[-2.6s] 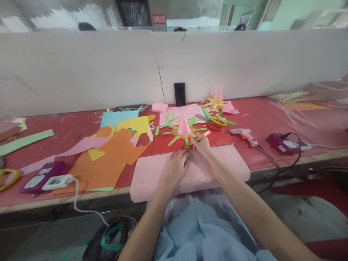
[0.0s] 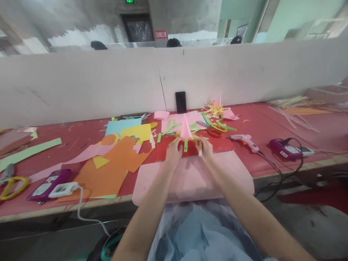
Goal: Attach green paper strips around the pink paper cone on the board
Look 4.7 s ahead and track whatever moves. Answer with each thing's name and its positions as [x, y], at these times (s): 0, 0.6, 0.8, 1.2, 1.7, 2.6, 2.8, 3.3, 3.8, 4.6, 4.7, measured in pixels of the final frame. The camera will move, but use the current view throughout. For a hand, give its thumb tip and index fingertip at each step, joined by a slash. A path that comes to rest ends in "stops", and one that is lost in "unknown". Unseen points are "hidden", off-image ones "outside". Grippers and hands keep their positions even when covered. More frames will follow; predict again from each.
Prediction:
white marker pen: [200, 149] [197, 151] [198, 152] [202, 151] [200, 152] [198, 152] [198, 152] [197, 152] [197, 152] [194, 155] [194, 155]
left hand: [180, 146]/[182, 139] [178, 146]/[182, 141] [178, 147]/[182, 141] [180, 146]/[185, 138] [176, 147]/[181, 143] [187, 149]/[190, 145] [187, 149]/[189, 144] [184, 149]/[187, 144] [186, 149]/[190, 143] [184, 148]/[189, 144] [177, 146]/[182, 142]
right hand: [198, 145]/[196, 142] [193, 147]/[191, 144] [193, 145]/[191, 144] [195, 144]/[194, 142] [194, 142]/[193, 142] [195, 145]/[193, 145] [195, 145]/[192, 145] [199, 149]/[196, 144] [200, 147]/[197, 143] [193, 149]/[189, 146] [194, 149]/[189, 146]

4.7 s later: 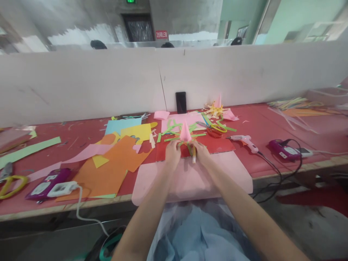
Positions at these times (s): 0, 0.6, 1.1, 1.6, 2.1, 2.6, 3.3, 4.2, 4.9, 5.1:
white marker pen: [194, 155] [194, 155] [210, 142] [203, 137] [202, 137] [202, 137] [205, 139] [204, 139] [203, 139] [206, 139]
left hand: [177, 146]/[182, 142] [188, 152]/[189, 145] [189, 153]/[190, 147] [189, 153]/[190, 148] [189, 153]/[190, 148] [189, 154]/[190, 148] [190, 154]/[191, 150] stops
right hand: [194, 149]/[189, 146] [192, 149]/[189, 147] [199, 133]/[193, 137] [193, 137]/[195, 140] [192, 137]/[194, 140] [193, 138]/[194, 141] [193, 139]/[196, 144] [192, 139]/[194, 144] [193, 139]/[195, 144] [195, 138]/[197, 143]

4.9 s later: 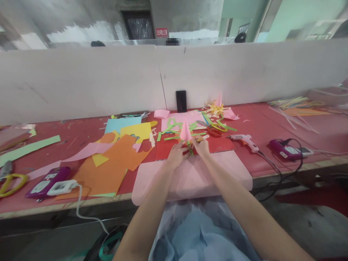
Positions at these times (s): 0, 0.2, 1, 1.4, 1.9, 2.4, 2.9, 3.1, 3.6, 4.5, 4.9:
left hand: [189, 153]/[191, 149] [189, 153]/[191, 150] [187, 151]/[189, 153] [188, 150]/[190, 150] [186, 148]/[187, 144] [189, 153]/[189, 146] [190, 153]/[188, 146] [190, 153]/[189, 146] [189, 154]/[189, 146] [171, 149]/[173, 139] [181, 146]/[181, 139]

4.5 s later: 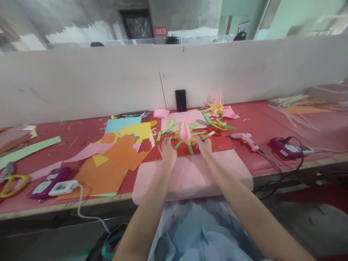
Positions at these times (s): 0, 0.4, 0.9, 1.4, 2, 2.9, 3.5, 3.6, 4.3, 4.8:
left hand: [171, 149]/[173, 139] [180, 145]/[180, 139] [187, 150]/[190, 145] [189, 152]/[191, 148] [190, 154]/[191, 148] [186, 150]/[190, 148] [188, 149]/[191, 148] [188, 150]/[191, 148] [188, 153]/[191, 150] [189, 153]/[190, 150]

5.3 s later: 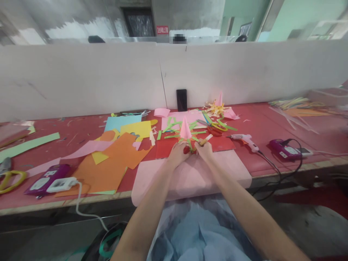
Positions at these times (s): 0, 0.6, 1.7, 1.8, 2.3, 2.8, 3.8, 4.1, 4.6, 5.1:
left hand: [188, 153]/[190, 149] [188, 153]/[191, 149] [188, 153]/[191, 149] [187, 153]/[191, 149] [184, 151]/[190, 149] [184, 151]/[190, 149] [184, 151]/[191, 149] [184, 151]/[191, 148] [184, 151]/[190, 149] [182, 149]/[189, 147]
right hand: [196, 143]/[200, 147] [195, 142]/[199, 147] [195, 142]/[199, 147] [195, 142]/[198, 148] [196, 142]/[199, 147] [197, 143]/[200, 147] [198, 143]/[201, 147] [197, 142]/[201, 147] [198, 140]/[201, 146] [206, 136]/[204, 135]

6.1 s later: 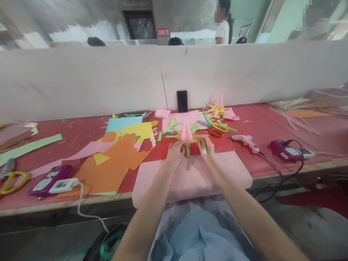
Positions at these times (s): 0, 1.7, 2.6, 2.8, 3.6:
white marker pen: [204, 147] [199, 150] [201, 150] [196, 152] [195, 153]
left hand: [182, 148]/[186, 143] [186, 148]/[185, 141] [181, 148]/[185, 142] [180, 148]/[186, 143] [171, 145]/[169, 137]
right hand: [199, 142]/[199, 140] [195, 144]/[194, 141] [196, 140]/[194, 141] [194, 143]/[192, 145] [193, 144]/[192, 145]

